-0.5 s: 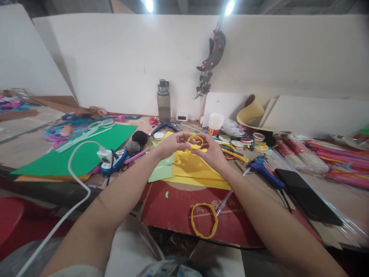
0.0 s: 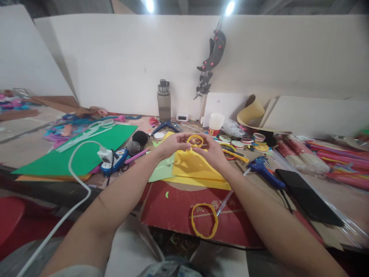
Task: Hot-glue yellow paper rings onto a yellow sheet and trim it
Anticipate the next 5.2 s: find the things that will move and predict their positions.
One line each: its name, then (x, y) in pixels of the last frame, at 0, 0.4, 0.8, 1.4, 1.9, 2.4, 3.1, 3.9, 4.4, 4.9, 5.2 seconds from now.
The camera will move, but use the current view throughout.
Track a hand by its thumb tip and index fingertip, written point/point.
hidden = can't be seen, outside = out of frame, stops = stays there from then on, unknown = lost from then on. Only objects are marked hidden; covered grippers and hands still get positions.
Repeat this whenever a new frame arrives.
small yellow paper ring: (195, 141) (194, 141) (191, 145) (191, 151) (186, 151) stops
left hand: (193, 148)/(196, 136) (192, 148)/(194, 137) (188, 147)/(189, 140) (184, 145)/(176, 151) (183, 147)/(178, 152) (182, 148)/(179, 151) (182, 147)/(179, 151) (182, 148)/(183, 148) (182, 148)/(183, 148) (183, 147)/(183, 147) (184, 153)/(184, 148)
right hand: (192, 147)/(195, 136) (192, 150)/(195, 137) (190, 152)/(191, 143) (186, 156)/(187, 147) stops

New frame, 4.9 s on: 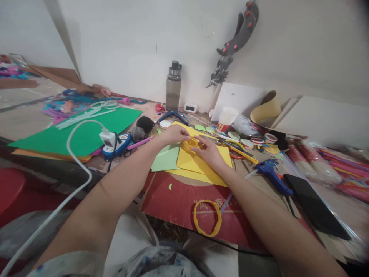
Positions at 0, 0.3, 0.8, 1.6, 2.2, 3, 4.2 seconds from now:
left hand: (189, 138)/(189, 139) (190, 145)/(190, 140) (189, 146)/(190, 139) stops
right hand: (191, 147)/(193, 137) (191, 147)/(193, 137) (191, 149)/(196, 136) (195, 148)/(199, 136) (195, 149)/(198, 137) (194, 149)/(197, 138) (198, 145)/(200, 138)

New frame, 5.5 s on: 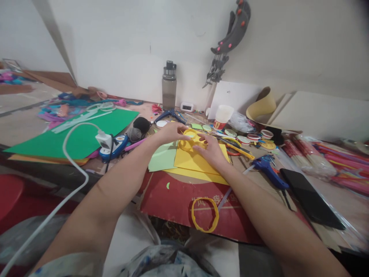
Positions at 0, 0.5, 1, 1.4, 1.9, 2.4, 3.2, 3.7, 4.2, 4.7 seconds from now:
small yellow paper ring: (191, 135) (198, 132) (199, 134) (198, 135) (197, 133) (201, 140) (204, 144) stops
left hand: (190, 139)/(190, 132) (197, 139)/(198, 132) (196, 141)/(198, 133) (198, 137)/(198, 132) (195, 125)/(193, 131) (191, 124)/(187, 129) (187, 153)/(190, 135) (187, 150)/(189, 138) stops
right hand: (193, 146)/(196, 135) (193, 144)/(200, 128) (195, 141)/(200, 130) (195, 143)/(199, 129) (196, 140)/(200, 129) (193, 142)/(196, 132) (200, 147)/(203, 139) stops

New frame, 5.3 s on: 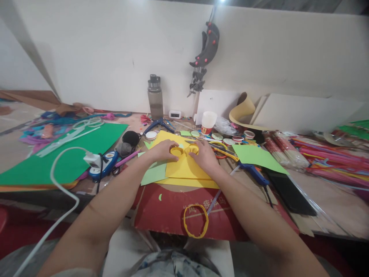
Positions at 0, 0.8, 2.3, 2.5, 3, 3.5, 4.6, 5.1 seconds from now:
lime green paper sheet: (258, 157) (258, 157) (221, 116) (196, 119) (178, 127) (181, 132) (184, 131) (184, 131)
left hand: (177, 159)/(178, 147) (176, 162)/(179, 148) (181, 136)/(181, 137) (175, 128)/(183, 136) (163, 126)/(162, 126) (168, 133)/(165, 130) (177, 160)/(178, 150) (176, 161)/(176, 149)
right hand: (191, 153)/(193, 143) (190, 140)/(192, 133) (243, 114)/(240, 112) (222, 115)/(220, 113) (201, 126)/(202, 122) (194, 135)/(197, 132) (193, 154)/(192, 149) (195, 154)/(194, 155)

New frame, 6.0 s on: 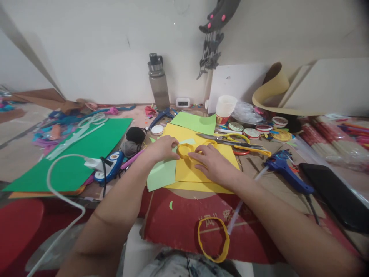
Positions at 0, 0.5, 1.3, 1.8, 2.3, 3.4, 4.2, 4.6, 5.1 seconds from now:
left hand: (178, 158)/(178, 146) (179, 159)/(178, 147) (182, 159)/(182, 148) (183, 158)/(184, 146) (181, 159)/(182, 145) (190, 152)/(186, 140) (189, 158)/(188, 147) (189, 158)/(188, 147) (186, 159)/(184, 145)
right hand: (196, 164)/(188, 155) (195, 162)/(189, 156) (195, 161)/(191, 159) (193, 162)/(190, 162) (194, 163)/(190, 162) (233, 128)/(228, 128) (224, 134)/(219, 134) (208, 145)/(203, 144) (195, 163)/(187, 158)

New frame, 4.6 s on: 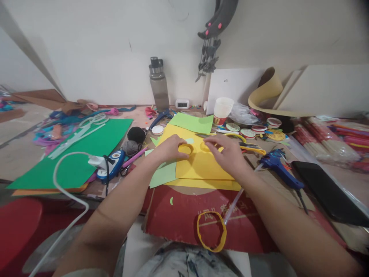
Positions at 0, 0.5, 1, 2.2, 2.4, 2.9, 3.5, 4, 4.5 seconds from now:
blue hot glue gun: (278, 165) (278, 165) (278, 165) (278, 165) (278, 165) (278, 165) (278, 165) (278, 165) (284, 159)
left hand: (188, 157)/(187, 146) (186, 157)/(184, 144) (186, 157)/(184, 145) (186, 157)/(184, 144) (187, 157)/(184, 145) (180, 136)/(177, 136) (187, 157)/(184, 144) stops
right hand: (206, 144)/(202, 143) (194, 161)/(187, 156) (197, 154)/(191, 149) (200, 156)/(196, 154) (203, 150)/(199, 150) (208, 144)/(204, 146) (242, 122)/(236, 123) (290, 149)/(288, 146) (282, 170)/(287, 160)

